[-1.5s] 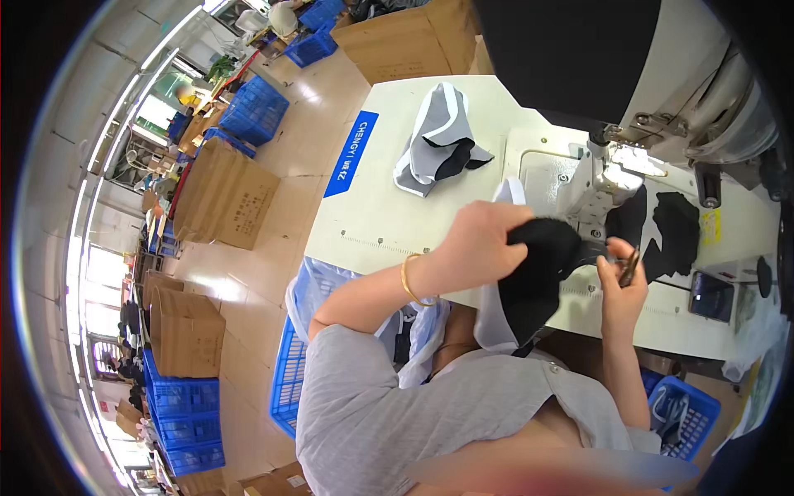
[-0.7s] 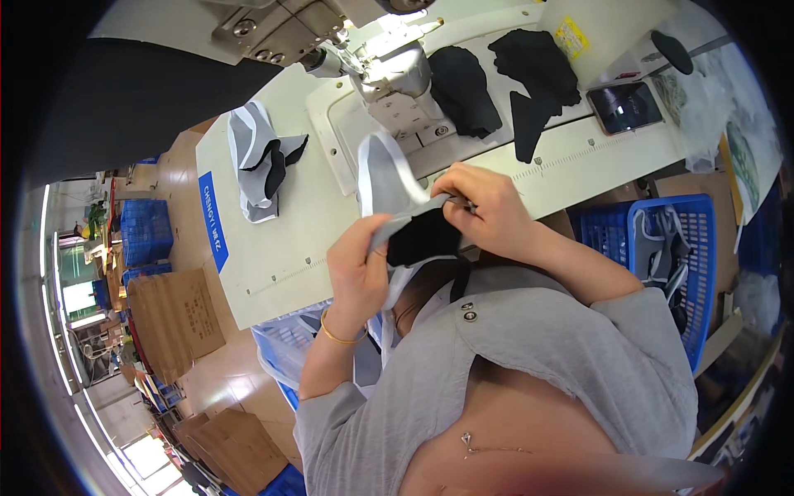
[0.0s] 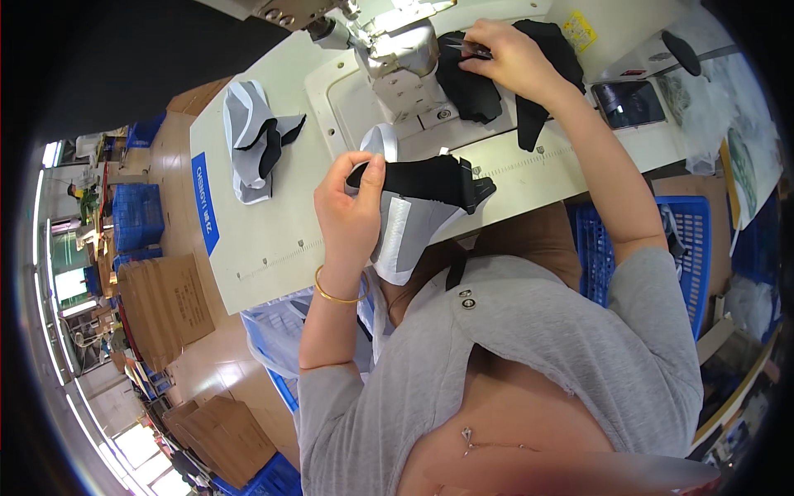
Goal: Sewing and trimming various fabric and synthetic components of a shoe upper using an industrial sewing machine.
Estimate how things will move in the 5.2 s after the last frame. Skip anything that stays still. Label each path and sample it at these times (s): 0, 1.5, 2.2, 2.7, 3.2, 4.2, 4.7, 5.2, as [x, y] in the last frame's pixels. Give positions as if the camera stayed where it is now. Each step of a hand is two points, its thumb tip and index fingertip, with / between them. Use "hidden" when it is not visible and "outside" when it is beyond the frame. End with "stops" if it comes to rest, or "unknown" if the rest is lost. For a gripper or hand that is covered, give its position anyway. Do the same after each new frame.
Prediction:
grey shoe upper with white trim and black lining: [409, 205] [404, 248] [401, 250] [337, 174] [318, 117] [283, 88] [297, 66] [282, 69]
metal thread snips: [469, 48] [446, 153] [466, 130] [446, 112] [451, 66] [437, 74] [421, 94] [434, 102]
black fabric piece with notched edge: [469, 82] [427, 206] [427, 202] [383, 140] [382, 101] [351, 85] [375, 71] [381, 69]
left hand: [379, 157]/[378, 170] [394, 180]/[386, 175] [384, 192]/[383, 184] [354, 110]/[354, 101] [310, 57]/[336, 48] [216, 100]/[224, 79] [366, 114]/[374, 89] [370, 110]/[377, 74]
right hand: [469, 63]/[469, 47] [422, 170]/[425, 159] [435, 161]/[444, 157] [411, 142]/[415, 141] [405, 85]/[408, 84] [391, 95]/[394, 96] [386, 109]/[382, 122] [398, 111]/[405, 125]

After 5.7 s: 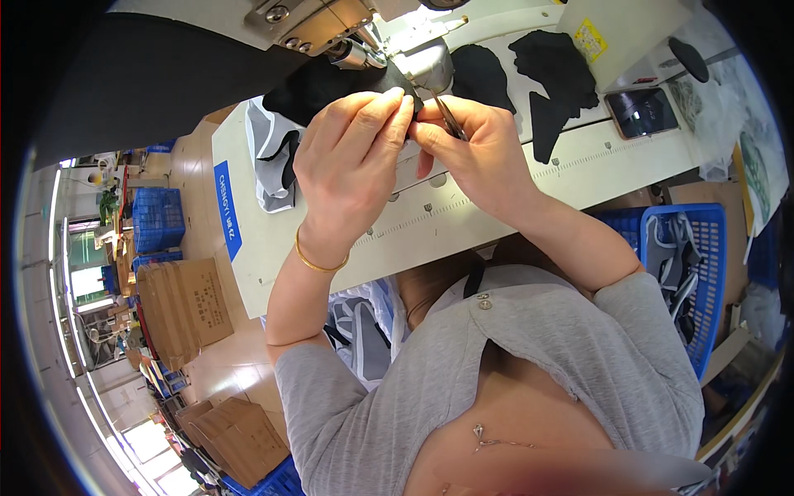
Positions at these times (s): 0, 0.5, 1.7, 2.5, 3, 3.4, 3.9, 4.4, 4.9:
grey shoe upper with white trim and black lining: [304, 89] [304, 86] [328, 83] [192, 218] [416, 243] [436, 239] [445, 232] [451, 243] [461, 254]
metal thread snips: [449, 119] [436, 115] [428, 157] [338, 183] [408, 153] [435, 164] [474, 132] [470, 148] [482, 199]
black fabric piece with notched edge: [378, 79] [371, 77] [350, 79] [292, 201] [389, 188] [407, 174] [428, 176] [425, 180] [426, 225]
left hand: [397, 132]/[404, 103] [374, 120]/[390, 97] [303, 69]/[313, 57] [260, 202]/[248, 208] [384, 204]/[384, 226] [398, 190]/[384, 174] [400, 189]/[402, 186] [406, 190]/[411, 182] [409, 198]/[413, 203]
right hand: [421, 129]/[425, 142] [405, 126]/[406, 142] [396, 144]/[381, 98] [328, 200]/[322, 180] [395, 160]/[387, 149] [414, 188]/[420, 173] [449, 141]/[426, 136] [433, 180]/[432, 183] [461, 218]/[442, 226]

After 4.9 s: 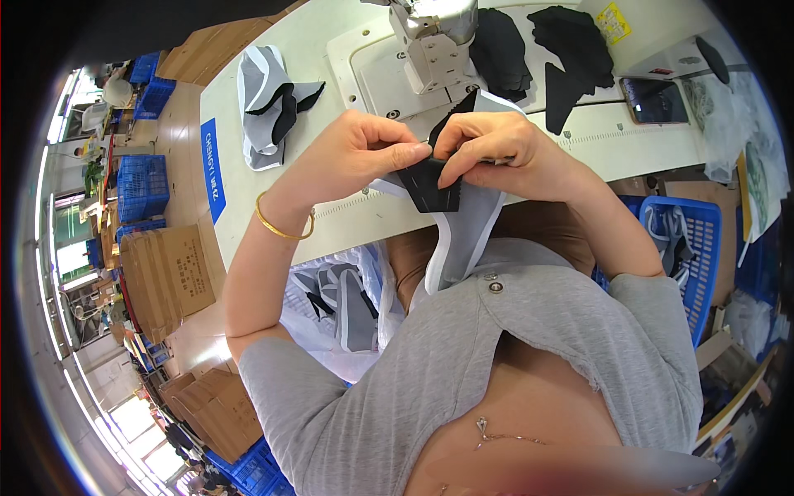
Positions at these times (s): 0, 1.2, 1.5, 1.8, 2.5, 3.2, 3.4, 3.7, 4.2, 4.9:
grey shoe upper with white trim and black lining: [469, 217] [468, 208] [466, 206] [456, 202] [405, 148] [403, 130] [403, 125] [343, 143] [335, 117] [335, 87]
metal thread snips: [496, 160] [489, 144] [495, 136] [495, 122] [495, 34] [483, 37] [482, 37] [486, 42] [479, 44] [506, 48]
black fabric piece with notched edge: [432, 184] [435, 173] [435, 165] [427, 149] [399, 58] [393, 50] [389, 51] [374, 51] [376, 40] [359, 29]
left hand: [415, 153]/[418, 159] [416, 159]/[412, 153] [412, 135]/[415, 128] [405, 109]/[404, 101] [379, 16]/[361, 6] [377, 51]/[357, 62] [344, 110]/[324, 109] [451, 103]/[443, 50] [439, 93]/[431, 51] [441, 91]/[427, 56]
right hand: [471, 179]/[452, 184] [455, 158]/[454, 143] [461, 146]/[462, 137] [465, 140]/[465, 140] [445, 45]/[450, 62] [439, 48]/[445, 63] [438, 50]/[446, 67] [444, 50]/[443, 64] [440, 52]/[430, 63] [458, 59]/[449, 65]

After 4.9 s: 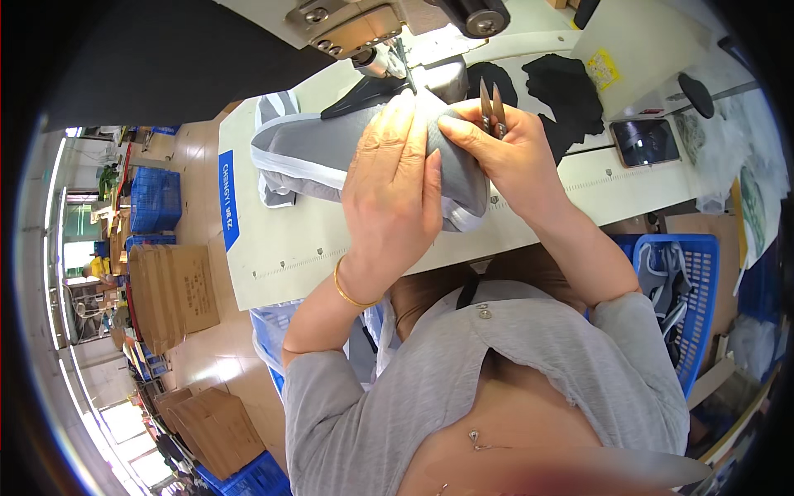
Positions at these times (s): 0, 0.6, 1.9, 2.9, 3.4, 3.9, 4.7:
grey shoe upper with white trim and black lining: [341, 149] [337, 141] [405, 252] [442, 251] [410, 273] [419, 268] [415, 264]
metal thread snips: [491, 112] [485, 94] [485, 202] [514, 171] [503, 222] [493, 196] [486, 210]
black fabric piece with notched edge: [362, 95] [360, 89] [475, 227] [465, 173] [446, 250] [454, 243] [455, 232]
left hand: [433, 155]/[421, 122] [426, 137]/[417, 103] [398, 217]/[377, 212] [450, 213]/[440, 207] [434, 230]/[434, 227] [445, 227]/[437, 224] [437, 228]/[429, 218]
right hand: [448, 125]/[441, 128] [439, 107]/[436, 117] [485, 224]/[462, 210] [491, 191]/[487, 181] [480, 231]/[464, 232] [464, 203]/[470, 202] [481, 221]/[484, 209]

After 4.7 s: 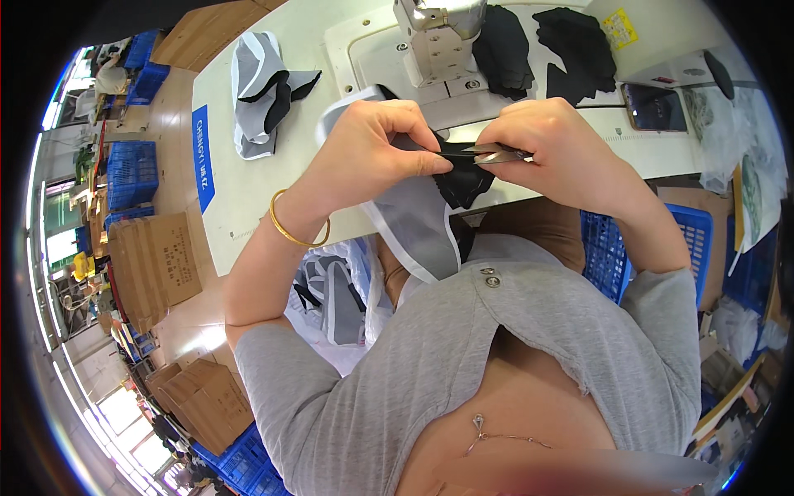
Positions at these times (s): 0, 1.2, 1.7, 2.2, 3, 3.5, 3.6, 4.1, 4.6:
grey shoe upper with white trim and black lining: [416, 213] [334, 84] [310, 72] [302, 31] [291, 31] [282, 22] [278, 22] [288, 14] [287, 12]
metal thread snips: [499, 154] [507, 28] [501, 35] [488, 38] [495, 45] [479, 35] [477, 35] [467, 31] [466, 31]
black fabric piece with notched edge: [463, 177] [400, 46] [391, 47] [380, 32] [382, 14] [363, 1] hidden hidden hidden
left hand: [442, 172]/[433, 160] outside outside [270, 111]/[293, 83] [421, 64]/[416, 35] [404, 39]/[404, 17] [403, 37]/[403, 15] [391, 22]/[394, 4] [389, 21]/[396, 5]
right hand: [493, 166]/[496, 154] [452, 31]/[445, 45] [444, 34]/[439, 48] [434, 40]/[432, 54] [463, 50]/[432, 52] [446, 45]/[416, 35] [446, 46]/[416, 34] [436, 45]/[404, 30] [435, 46]/[401, 26]

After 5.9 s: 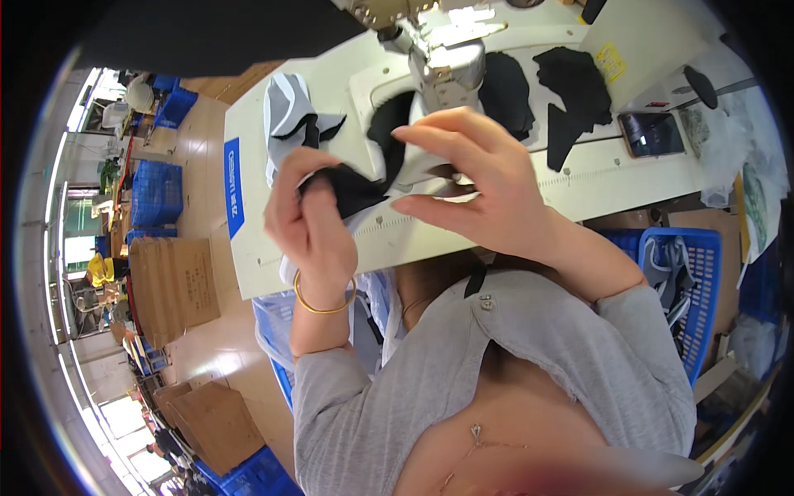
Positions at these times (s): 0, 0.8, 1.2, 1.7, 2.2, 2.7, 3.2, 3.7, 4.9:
grey shoe upper with white trim and black lining: [360, 186] [456, 243] [461, 242] [466, 233] [465, 226] [477, 226] [457, 226] [465, 222] [350, 337]
metal thread snips: [453, 181] [453, 171] [452, 173] [470, 180] [501, 154] [475, 124] [444, 162] [461, 157] [460, 182]
black fabric piece with notched edge: [345, 190] [418, 203] [427, 206] [427, 191] [405, 156] [438, 162] [432, 140] [429, 142] hidden
left hand: [311, 181]/[329, 168] [421, 145]/[417, 133] [434, 147]/[419, 122] [425, 139]/[394, 108] [420, 158]/[416, 157] [440, 172]/[423, 157] [410, 166]/[402, 146] [414, 167]/[407, 152] [337, 332]/[338, 324]
right hand: [408, 198]/[415, 144] [454, 187]/[463, 164] [460, 186]/[468, 165] [455, 195]/[455, 183] [480, 165]/[482, 147] [445, 144]/[453, 144] [446, 182]/[454, 155] [461, 171]/[468, 148] [452, 196]/[439, 181]

